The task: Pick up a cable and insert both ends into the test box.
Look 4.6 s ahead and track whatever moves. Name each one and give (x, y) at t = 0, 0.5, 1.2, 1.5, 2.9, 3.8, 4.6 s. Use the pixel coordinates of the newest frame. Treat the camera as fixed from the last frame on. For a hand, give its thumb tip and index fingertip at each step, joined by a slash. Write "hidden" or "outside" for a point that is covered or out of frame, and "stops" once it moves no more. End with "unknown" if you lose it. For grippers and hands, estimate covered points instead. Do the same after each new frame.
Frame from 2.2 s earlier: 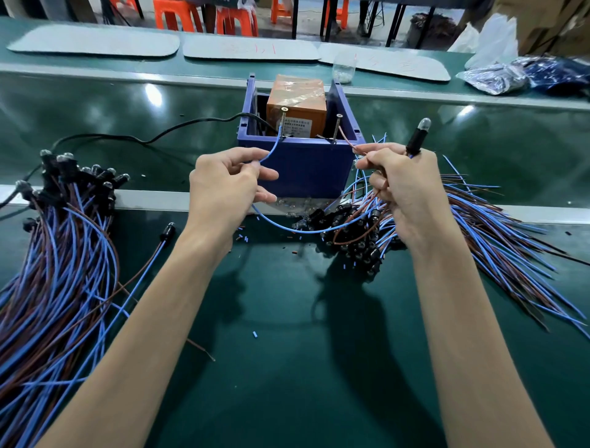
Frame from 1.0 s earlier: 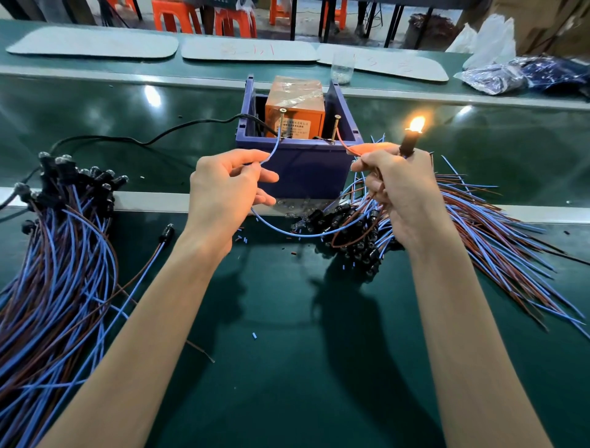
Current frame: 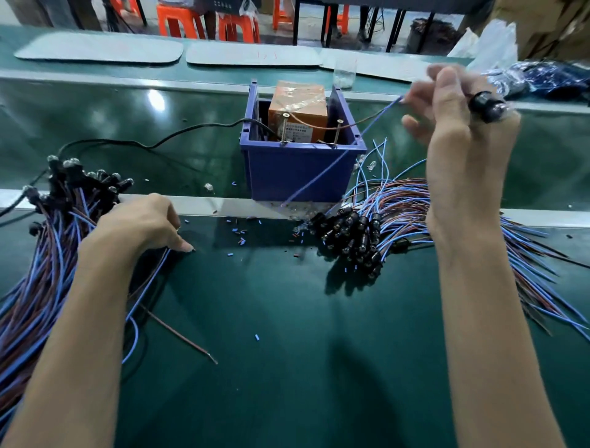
blue and brown cable with lamp: (387, 108) (479, 54) hidden hidden hidden hidden hidden
blue and brown cable with lamp: (147, 285) (159, 287) (251, 270) (285, 235) (343, 260) (340, 255) (348, 252)
left hand: (194, 256)/(178, 233) (211, 238)/(201, 230) (310, 189)/(302, 183) (295, 90)/(312, 128) (331, 156)/(329, 207) (318, 158)/(324, 192) (295, 136)/(288, 144)
right hand: (445, 67)/(421, 75) (406, 114)/(458, 61) (304, 215)/(292, 184) (327, 132)/(322, 126) (370, 99)/(356, 129) (370, 123)/(370, 135) (374, 114)/(353, 140)

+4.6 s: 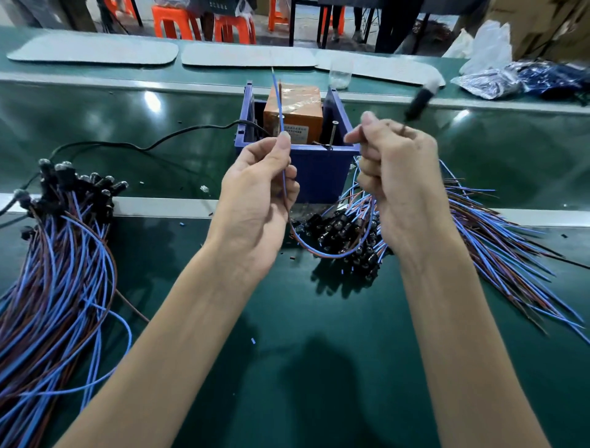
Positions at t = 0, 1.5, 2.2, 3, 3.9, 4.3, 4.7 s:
blue and brown cable with lamp: (341, 255) (354, 228) (355, 232) (353, 229) (344, 257) (352, 123) (469, 55)
left hand: (289, 138)/(282, 146) (257, 166)/(260, 153) (257, 173)/(265, 157) (252, 173)/(268, 158) (256, 203)/(270, 205) (246, 201)/(259, 210) (212, 189)/(212, 193)
right hand: (368, 115)/(347, 141) (379, 159)/(370, 143) (362, 165)/(352, 152) (360, 167)/(349, 157) (388, 118)/(347, 154) (417, 95)/(391, 97) (436, 113)/(426, 79)

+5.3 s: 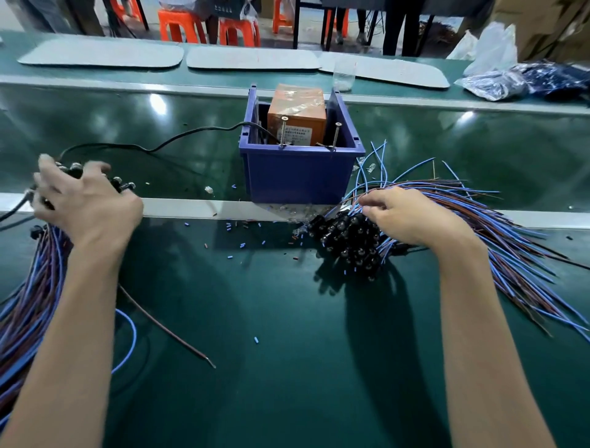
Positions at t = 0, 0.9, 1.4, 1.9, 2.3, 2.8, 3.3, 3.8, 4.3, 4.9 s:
blue and brown cable with lamp: hidden (181, 207) (187, 214) (294, 216) (322, 160) (351, 255) (353, 279) (349, 279) (345, 283) (344, 274)
bundle of blue and brown lamp cables: (41, 286) (76, 286) (79, 292) stops
left hand: (124, 194)/(105, 171) (216, 164)/(203, 115) (236, 159)/(225, 153) (325, 143)/(334, 132) (212, 159)/(261, 155) (281, 139)/(298, 169) (321, 181)/(344, 186) (326, 179)/(351, 181) (327, 178)/(323, 191) (313, 169)/(316, 180)
right hand: (364, 205)/(354, 200) (356, 191)/(354, 192) (329, 181)/(322, 185) (319, 155)/(307, 161) (380, 105)/(353, 129) (387, 124)/(377, 141) (346, 144)/(339, 151) (331, 166)/(339, 166) (325, 174)/(329, 173) (342, 156)/(346, 161)

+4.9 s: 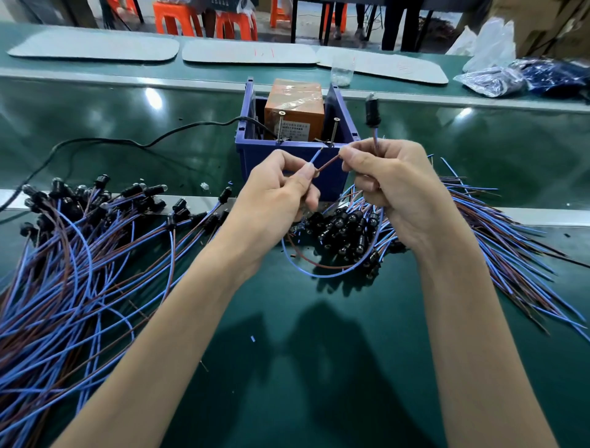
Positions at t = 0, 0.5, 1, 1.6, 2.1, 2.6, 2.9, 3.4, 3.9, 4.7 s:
blue and brown cable with lamp: (341, 272) (342, 243) (318, 254) (329, 245) (352, 238) (352, 233) (354, 226) (355, 228) (356, 228) (352, 232)
left hand: (310, 165)/(313, 176) (291, 149)/(297, 156) (279, 125)/(282, 124) (254, 128)/(270, 126) (253, 152)/(249, 145) (258, 168)/(252, 139) (257, 166)/(258, 158) (262, 168)/(264, 160) (264, 170)/(269, 163) (257, 168)/(266, 162)
right hand: (340, 152)/(344, 156) (408, 99)/(416, 139) (322, 128)/(288, 156) (325, 141)/(326, 154) (377, 130)/(377, 128) (378, 152)/(366, 147) (370, 149)/(373, 154) (370, 153)/(376, 155) (376, 140)/(372, 141) (369, 157)/(351, 150)

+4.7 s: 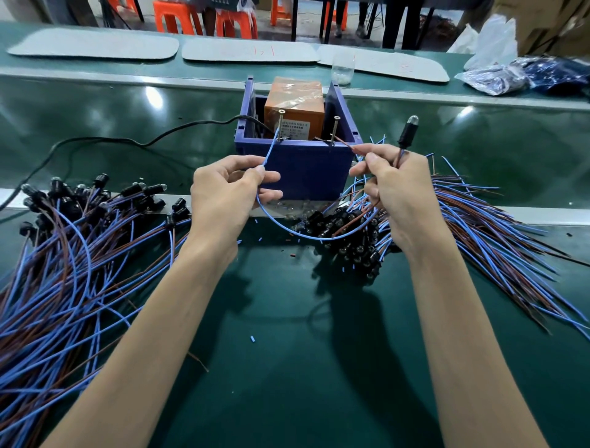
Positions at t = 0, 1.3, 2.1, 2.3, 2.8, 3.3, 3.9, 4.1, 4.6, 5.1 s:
blue and brown cable with lamp: (352, 232) (375, 122) (456, 112) (526, 85) (420, 189) hidden hidden hidden hidden hidden
blue and brown cable with lamp: hidden hidden hidden hidden (170, 279) (170, 280) (295, 179) (300, 192) (318, 177) (344, 231)
left hand: (256, 167)/(266, 162) (367, 132)/(325, 107) (309, 177)/(298, 203) (301, 188)/(293, 208) (213, 229)/(197, 216) (224, 224)/(206, 214) (311, 187)/(284, 192) (326, 148)/(334, 220) (198, 172)/(226, 162) (282, 157)/(306, 157)
right hand: (370, 157)/(352, 149) (470, 91)/(434, 101) (448, 128)/(518, 96) (460, 125)/(524, 90) (373, 212)/(348, 204) (320, 146)/(335, 175) (306, 152)/(304, 161) (325, 135)/(335, 141) (386, 128)/(376, 128) (363, 138)/(362, 139)

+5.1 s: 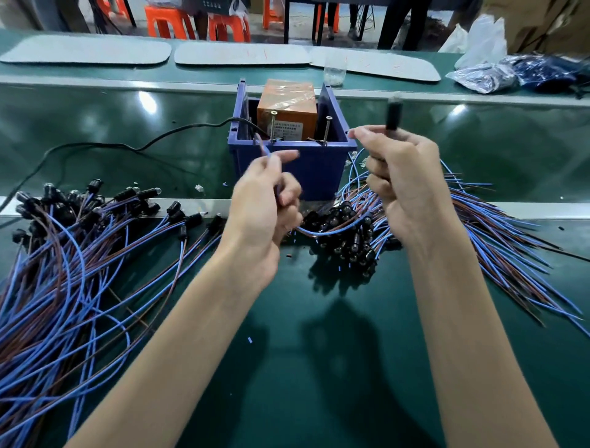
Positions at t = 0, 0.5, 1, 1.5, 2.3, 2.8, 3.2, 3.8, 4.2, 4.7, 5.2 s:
blue and brown cable with lamp: (339, 230) (340, 253) (345, 267) (343, 234) (344, 223) (343, 221) (345, 221) (343, 219) stops
left hand: (275, 157)/(299, 156) (327, 182)/(326, 224) (322, 169)/(334, 161) (243, 160)/(260, 148) (238, 167)/(244, 144) (237, 163)/(244, 147) (243, 165)/(255, 150) (233, 169)/(254, 156) stops
right hand: (355, 137)/(354, 138) (323, 157)/(318, 164) (316, 198)/(311, 193) (354, 141)/(338, 159) (365, 167)/(349, 146) (361, 166)/(347, 146) (361, 168)/(343, 147) (362, 169)/(340, 155) (361, 169)/(338, 157) (367, 166)/(347, 151) (369, 166)/(352, 149)

